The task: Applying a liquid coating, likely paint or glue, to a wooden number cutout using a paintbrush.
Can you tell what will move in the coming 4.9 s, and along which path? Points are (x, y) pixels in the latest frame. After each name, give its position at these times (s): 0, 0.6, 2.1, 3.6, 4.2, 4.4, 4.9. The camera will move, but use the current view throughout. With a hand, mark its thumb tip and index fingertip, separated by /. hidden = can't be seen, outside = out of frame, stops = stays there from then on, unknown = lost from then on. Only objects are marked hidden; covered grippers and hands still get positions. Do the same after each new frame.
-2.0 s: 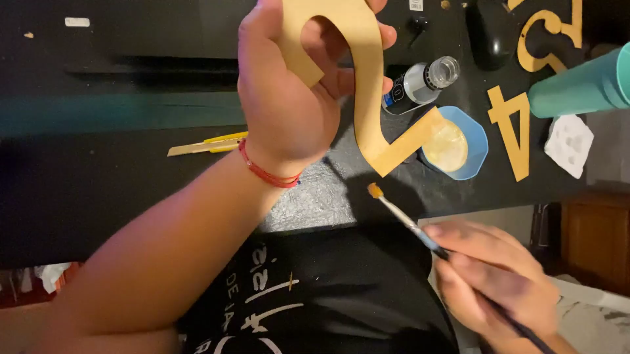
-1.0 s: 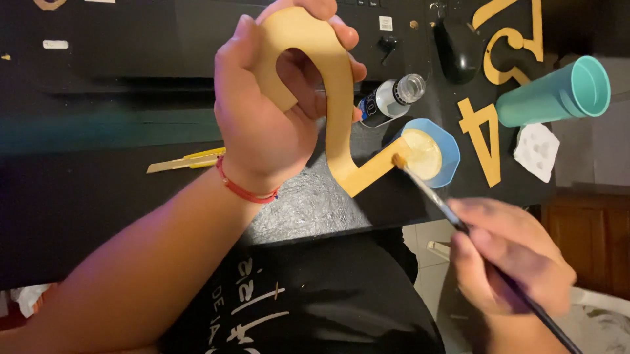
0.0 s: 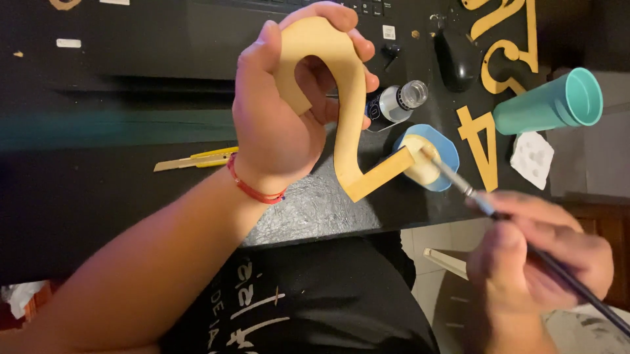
wooden number 2 cutout: (351, 113) (347, 112) (345, 107) (353, 123) (347, 121) (350, 116) (339, 103)
black-handled paintbrush: (522, 241) (467, 253) (461, 265) (505, 259) (497, 259) (456, 251) (465, 236)
left hand: (275, 28)/(350, 28) (265, 27)/(346, 22) (224, 21)/(349, 32) (213, 32)/(375, 52) (231, 30)/(373, 36) (230, 27)/(360, 31) (208, 22)/(341, 18)
right hand: (499, 223)/(498, 219) (449, 239)/(466, 241) (448, 257)/(460, 254) (487, 247)/(499, 240) (483, 260)/(504, 252) (440, 244)/(458, 244) (449, 220)/(467, 224)

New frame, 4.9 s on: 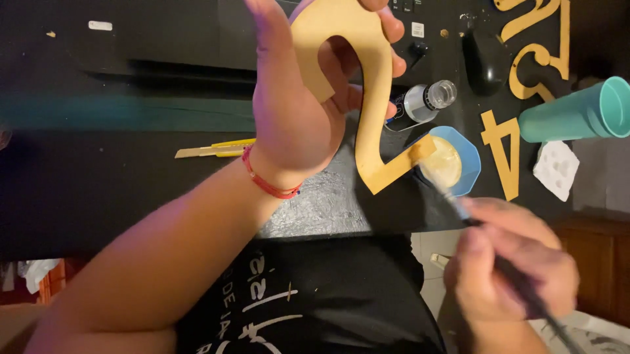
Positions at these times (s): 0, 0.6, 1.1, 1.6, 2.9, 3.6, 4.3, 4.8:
wooden number 2 cutout: (375, 101) (372, 104) (368, 106) (371, 120) (376, 125) (377, 125) (379, 127) (387, 138)
black-handled paintbrush: (490, 246) (535, 250) (419, 279) (429, 245) (445, 268) (421, 254) (439, 235) (473, 211)
left hand: (252, 11)/(383, 14) (248, 8)/(380, 7) (238, 4)/(377, 9) (280, 15)/(406, 43) (347, 40)/(414, 57) (335, 34)/(416, 63) (337, 30)/(415, 66) (347, 28)/(425, 77)
right hand: (474, 228)/(492, 233) (516, 234)/(543, 234) (408, 277)/(424, 271) (407, 234)/(419, 231) (440, 288)/(429, 260) (407, 272)/(415, 255) (424, 247)/(426, 227) (467, 213)/(452, 193)

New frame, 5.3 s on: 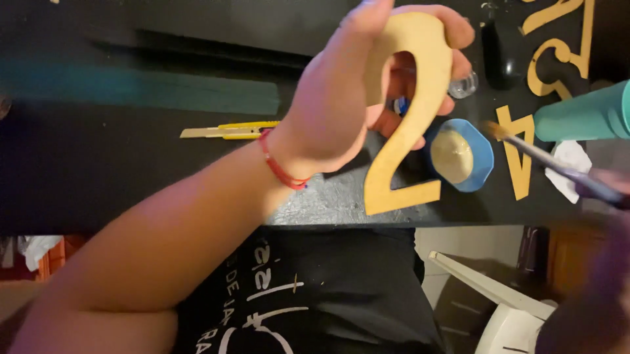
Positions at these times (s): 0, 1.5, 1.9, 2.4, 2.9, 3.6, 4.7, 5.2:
wooden number 2 cutout: (418, 118) (405, 263) (409, 293) (410, 309) (402, 296) (406, 287) (402, 278) (404, 275)
black-handled paintbrush: (596, 189) (585, 269) (505, 346) outside outside (469, 353) (483, 342) (508, 319)
left hand: (394, 1)/(467, 43) (372, 178)/(440, 219) (374, 249)/(419, 307) (379, 290)/(443, 261) (375, 226)/(432, 235) (375, 199)/(430, 221) (367, 189)/(425, 211) (369, 181)/(427, 211)
right hand: (597, 180)/(622, 219) (609, 286)/(611, 271) outside/(508, 334) outside/(490, 349) outside outside/(471, 336) outside/(470, 336) (505, 341)/(496, 315)

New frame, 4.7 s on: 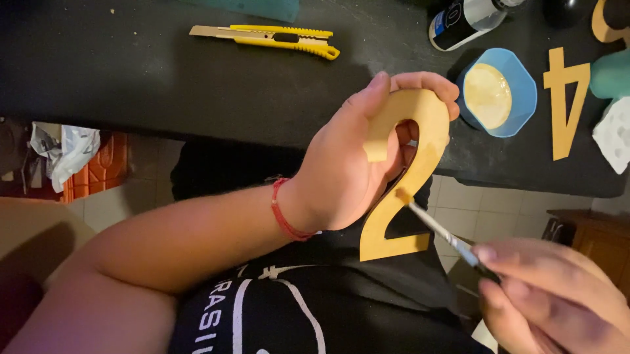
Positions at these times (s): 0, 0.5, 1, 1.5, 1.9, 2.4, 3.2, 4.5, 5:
wooden number 2 cutout: (411, 182) (414, 182) (414, 187) (414, 200) (401, 214) (404, 213) (408, 214) (393, 223) (397, 225)
black-handled paintbrush: (492, 277) (524, 264) (503, 297) (563, 227) (562, 238) (558, 300) (598, 253) outside (612, 224)
left hand: (384, 72)/(450, 100) (388, 68)/(453, 101) (390, 69)/(455, 111) (390, 82)/(461, 120) (390, 119)/(471, 129) (391, 96)/(489, 111) (392, 98)/(470, 71) (406, 121)/(466, 100) (414, 124)/(478, 104)
right hand: (478, 292)/(479, 269) (517, 286)/(512, 258) (499, 294)/(503, 278) (551, 243)/(581, 232) (544, 253)/(569, 239) (541, 312)/(561, 299) (615, 251)/(623, 245) outside (618, 237)/outside

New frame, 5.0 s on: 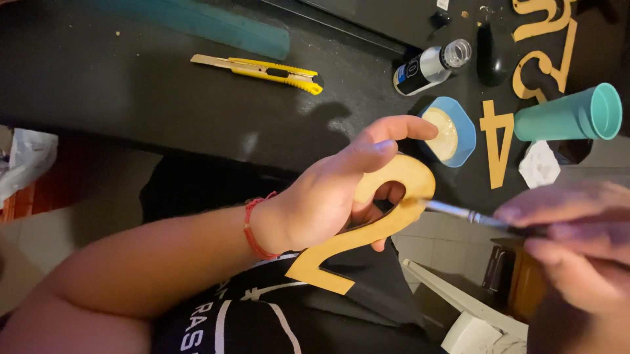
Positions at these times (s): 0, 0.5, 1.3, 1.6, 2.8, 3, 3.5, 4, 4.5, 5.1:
wooden number 2 cutout: (377, 230) (372, 229) (372, 237) (369, 232) (371, 241) (372, 241) (375, 248) (371, 244) (375, 257) (374, 230)
black-handled paintbrush: (532, 233) (527, 220) (542, 237) (533, 278) (508, 280) (532, 250) (572, 215) (568, 270) (577, 264) (604, 188)
left hand: (393, 147)/(435, 138) (391, 150)/(433, 143) (387, 154)/(435, 147) (381, 142)/(428, 138) (383, 150)/(431, 142) (387, 154)/(435, 145) (385, 144)/(446, 152) (363, 117)/(446, 140) (383, 128)/(465, 158) (412, 117)/(458, 124)
right hand: (536, 243)/(549, 237) (530, 237)/(553, 231) (556, 244)/(535, 222) (554, 287)/(527, 262) (517, 291)/(499, 260) (539, 259)/(547, 247) (601, 235)/(563, 208) (600, 272)/(560, 251) (612, 267)/(582, 254) (601, 199)/(543, 202)

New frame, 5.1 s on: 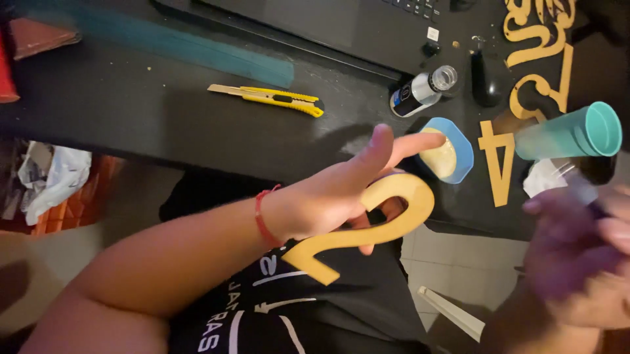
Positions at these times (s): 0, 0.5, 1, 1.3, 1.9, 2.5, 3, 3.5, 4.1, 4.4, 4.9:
wooden number 2 cutout: (364, 236) (366, 240) (442, 167) (451, 173) (360, 134) (320, 139) (317, 145) (339, 167) (330, 159) (333, 158) (331, 149)
black-handled paintbrush: (591, 202) (472, 221) (563, 219) (534, 221) (582, 207) (530, 191) (565, 196) (570, 233) (503, 232) (513, 246) (490, 282)
left hand: (384, 133)/(443, 143) (415, 177)/(445, 157) (418, 193)/(430, 163) (447, 196)/(456, 169) (362, 146)/(373, 137) (326, 147)/(331, 131) (315, 145)/(328, 135) (330, 168)/(351, 156) (317, 167)/(350, 163) (319, 163)/(352, 161) (319, 156)/(351, 150)
right hand: (586, 211)/(536, 217) (419, 223)/(450, 237) (526, 209)/(546, 225) (505, 212)/(520, 227) (561, 187)/(538, 179) (508, 176)/(504, 178) (549, 179)/(542, 187) (600, 245)/(579, 231) (544, 239)/(523, 229) (561, 274)/(534, 252) (513, 285)/(474, 260)

